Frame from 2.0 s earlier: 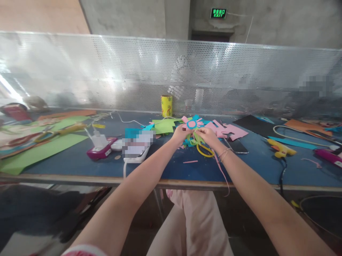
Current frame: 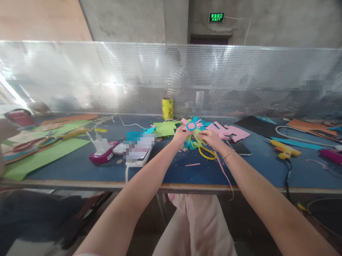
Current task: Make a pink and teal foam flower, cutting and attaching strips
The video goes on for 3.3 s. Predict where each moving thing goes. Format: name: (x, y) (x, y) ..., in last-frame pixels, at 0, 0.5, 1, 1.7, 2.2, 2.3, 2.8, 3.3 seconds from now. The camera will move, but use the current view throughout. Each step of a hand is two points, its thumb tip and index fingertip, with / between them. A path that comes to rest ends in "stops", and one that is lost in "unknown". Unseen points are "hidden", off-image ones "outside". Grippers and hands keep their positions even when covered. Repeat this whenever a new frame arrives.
pink and teal foam flower: (191, 126) (191, 126) (190, 126) (187, 123) stops
left hand: (196, 132)/(192, 129) (196, 132)/(191, 128) (197, 131)/(192, 129) (192, 128)/(188, 128) (194, 129)/(190, 127) (194, 128)/(189, 127) (193, 129)/(189, 128) (191, 127)/(187, 126)
right hand: (197, 137)/(198, 140) (197, 137)/(197, 140) (195, 137)/(196, 139) (195, 139)/(195, 139) (195, 140)/(194, 140) (195, 140)/(194, 140) (194, 140)/(194, 140) (193, 142)/(194, 140)

